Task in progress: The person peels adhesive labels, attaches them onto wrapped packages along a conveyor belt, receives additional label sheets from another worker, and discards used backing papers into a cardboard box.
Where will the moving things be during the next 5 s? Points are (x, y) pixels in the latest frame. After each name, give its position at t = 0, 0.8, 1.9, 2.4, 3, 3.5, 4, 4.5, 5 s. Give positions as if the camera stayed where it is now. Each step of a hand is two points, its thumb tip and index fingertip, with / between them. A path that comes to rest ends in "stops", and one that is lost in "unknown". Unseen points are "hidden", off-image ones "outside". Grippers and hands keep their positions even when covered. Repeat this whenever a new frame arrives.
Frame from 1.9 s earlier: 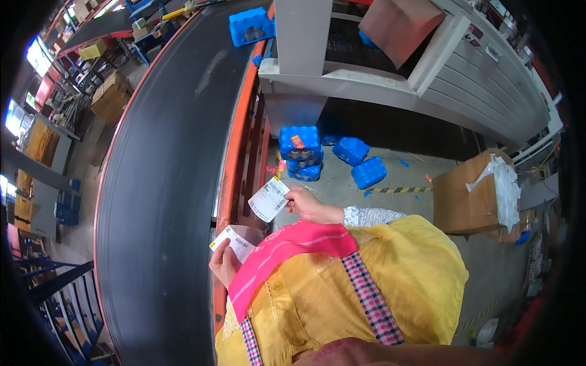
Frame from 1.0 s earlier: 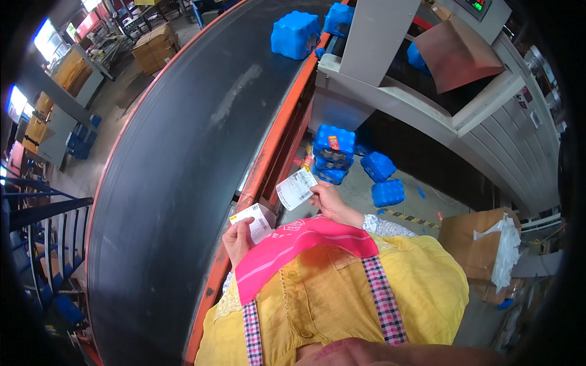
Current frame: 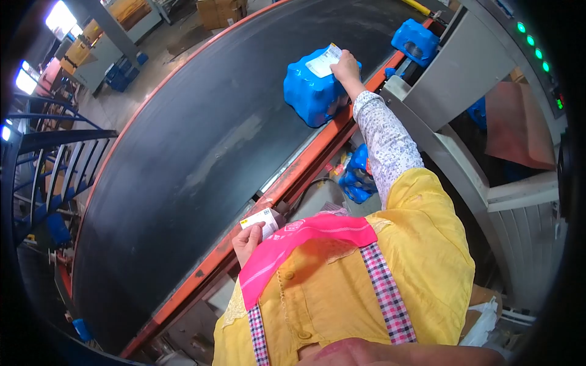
strip of labels on backing paper: (261, 222) (245, 235) (257, 217) (256, 227) (250, 229) (257, 229) (255, 229) (288, 262) (270, 232)
white shipping label: (325, 60) (251, 131) (162, 248) (162, 248) (162, 248) hidden hidden hidden hidden
white shipping label: hidden hidden (346, 203) (357, 169) (351, 170) (349, 183) (348, 185) (324, 165) (345, 124)
left hand: (256, 225)/(263, 225) (244, 242)/(245, 232) (231, 229)/(226, 219) (249, 225)/(238, 208) (241, 228)/(228, 212) (244, 228)/(242, 215) (246, 228)/(247, 217) (278, 305)/(292, 300) (265, 261)/(272, 256)
right hand: (333, 63)/(342, 52) (261, 157)/(270, 122) (347, 161)/(346, 157) (376, 146)/(376, 141) (369, 144)/(369, 140) (357, 151)/(357, 147) (355, 154)/(354, 150) (351, 141)/(350, 137) (363, 117)/(364, 113)

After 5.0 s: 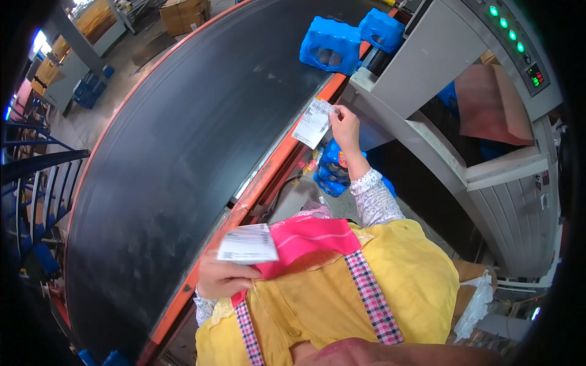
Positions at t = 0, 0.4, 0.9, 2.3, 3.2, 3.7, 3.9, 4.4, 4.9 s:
strip of labels on backing paper: (247, 243) (227, 223) (232, 227) (254, 263) (205, 281) (244, 241) (243, 237) (210, 238) (252, 207)
white shipping label: (313, 123) (320, 43) (306, 45) (153, 301) stops
white shipping label: hidden hidden hidden (224, 285) (277, 184) (298, 161) (305, 159) (310, 139) (317, 120)
left hand: (248, 273)/(254, 268) (211, 224)/(212, 216) (221, 227)/(223, 222) (243, 250)/(231, 235) (207, 281)/(189, 271) (238, 249)/(223, 231) (236, 243)/(219, 226) (200, 240)/(176, 223) (244, 212)/(231, 196)
right hand: (332, 112)/(332, 108) (331, 44)/(338, 41) (307, 47)/(309, 32) (248, 241)/(238, 237) (296, 147)/(290, 136) (304, 144)/(298, 134) (311, 142)/(306, 132) (325, 126)/(321, 119) (327, 116)/(325, 110)

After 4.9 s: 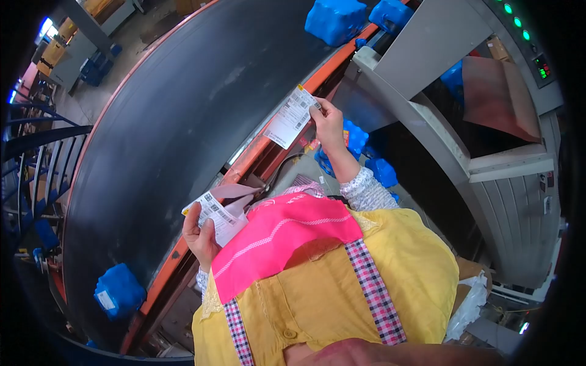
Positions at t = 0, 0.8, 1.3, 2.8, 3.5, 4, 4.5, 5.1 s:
strip of labels on backing paper: (218, 215) (232, 209) (226, 209) (269, 161) (288, 186) (284, 184) (278, 185) (275, 174)
white shipping label: (291, 116) (306, 18) (271, 50) (154, 259) hidden hidden hidden hidden
white shipping label: hidden hidden hidden (403, 173) (357, 141) (351, 140) (351, 121) (336, 13)
left hand: (209, 222)/(196, 202) (215, 223)/(210, 197) (210, 212)/(205, 191) (251, 162)/(246, 135) (282, 184)/(282, 166) (276, 182)/(276, 164) (273, 187)/(267, 168) (269, 176)/(261, 162)
right hand: (311, 106)/(308, 99) (312, 22)/(323, 11) (233, 87)/(242, 60) (421, 179)/(422, 173) (376, 135)/(373, 129) (369, 134)/(367, 128) (369, 114)/(368, 110) (349, 12)/(356, 9)

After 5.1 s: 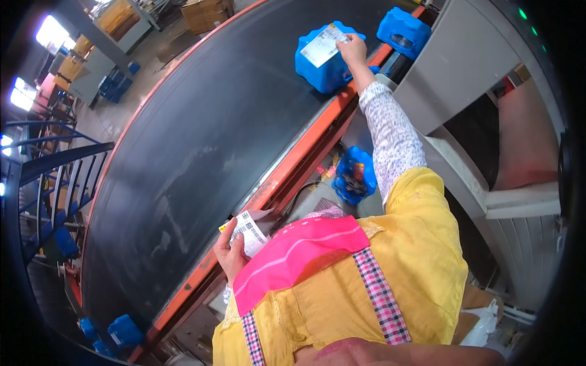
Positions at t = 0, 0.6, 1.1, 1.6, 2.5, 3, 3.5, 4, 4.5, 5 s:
strip of labels on backing paper: (247, 231) (245, 229) (253, 241) (215, 219) (234, 221) (238, 229) (253, 242) (209, 219) (199, 218) (228, 184)
white shipping label: (324, 45) (287, 73) (247, 121) (247, 121) (247, 121) (247, 121) hidden hidden hidden hidden
white shipping label: hidden hidden (239, 231) (277, 182) (324, 47) (283, 83) (156, 240) stops
white shipping label: hidden hidden hidden hidden hidden hidden (239, 224) (244, 210) (319, 139) (320, 138)
white shipping label: hidden hidden hidden hidden hidden hidden hidden hidden (194, 212) (223, 179)
left hand: (240, 234)/(235, 220) (232, 232)/(227, 217) (245, 232)/(229, 211) (200, 231)/(202, 222) (231, 225)/(213, 206) (223, 229)/(207, 210) (244, 233)/(223, 208) (184, 226)/(193, 214) (192, 225)/(184, 210) (231, 196)/(209, 173)
right hand: (337, 42)/(345, 37) (279, 85)/(292, 60) (244, 233)/(237, 227) (292, 167)/(287, 161) (333, 45)/(340, 37) (270, 97)/(283, 71) (245, 241)/(241, 229) (270, 194)/(266, 191) (343, 133)/(342, 128) (335, 130)/(334, 126)

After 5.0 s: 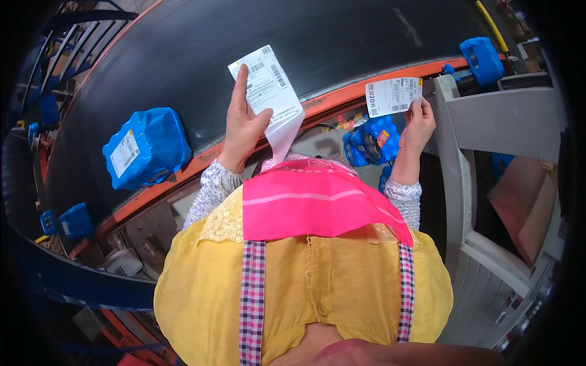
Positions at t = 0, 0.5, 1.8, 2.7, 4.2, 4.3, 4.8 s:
strip of labels on backing paper: (270, 93) (245, 87) (229, 91) (267, 92) (260, 100) (271, 95) (335, 62)
white shipping label: (394, 96) (352, 85) (384, 88) (372, 84) (397, 68) (415, 59) (448, 24)
white shipping label: (266, 84) (238, 79) (225, 71) (266, 87) (259, 96) (269, 91) (334, 57)
left hand: (268, 111)/(247, 68) (256, 103)/(240, 77) (210, 95)/(211, 81) (249, 114)/(254, 105) (243, 118)/(244, 116) (254, 111)/(254, 109) (323, 75)/(324, 73)
right hand: (416, 99)/(415, 93) (381, 90)/(381, 85) (399, 92)/(397, 88) (393, 90)/(390, 86) (411, 72)/(415, 71) (426, 62)/(431, 62) (450, 30)/(460, 29)

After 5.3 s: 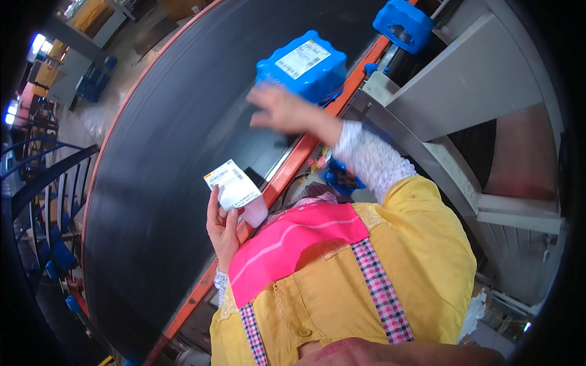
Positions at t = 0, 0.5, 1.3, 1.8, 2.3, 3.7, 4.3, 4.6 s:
strip of labels on backing paper: (236, 189) (244, 209) (195, 193) (258, 155) (267, 169) (238, 251) (281, 276) (319, 300)
white shipping label: (232, 185) (233, 201) (187, 173) (250, 111) (310, 88) (305, 66) (299, 153) (299, 153)
blue shrink-wrapped package: (403, 25) (403, 25) (399, 18) (291, 144) stops
left hand: (233, 209)/(216, 190) (243, 209)/(215, 182) (159, 192)/(149, 188) (242, 144)/(220, 126) (257, 189)/(232, 156) (231, 243)/(217, 223) (260, 280)/(247, 250) (283, 322)/(274, 293)
right hand: (258, 120)/(260, 94) (258, 216)/(249, 201) (418, 15)/(424, 31) (261, 143)/(255, 135) (330, 79)/(325, 81) (299, 62)/(303, 52) (305, 270)/(284, 289) (334, 307)/(334, 302)

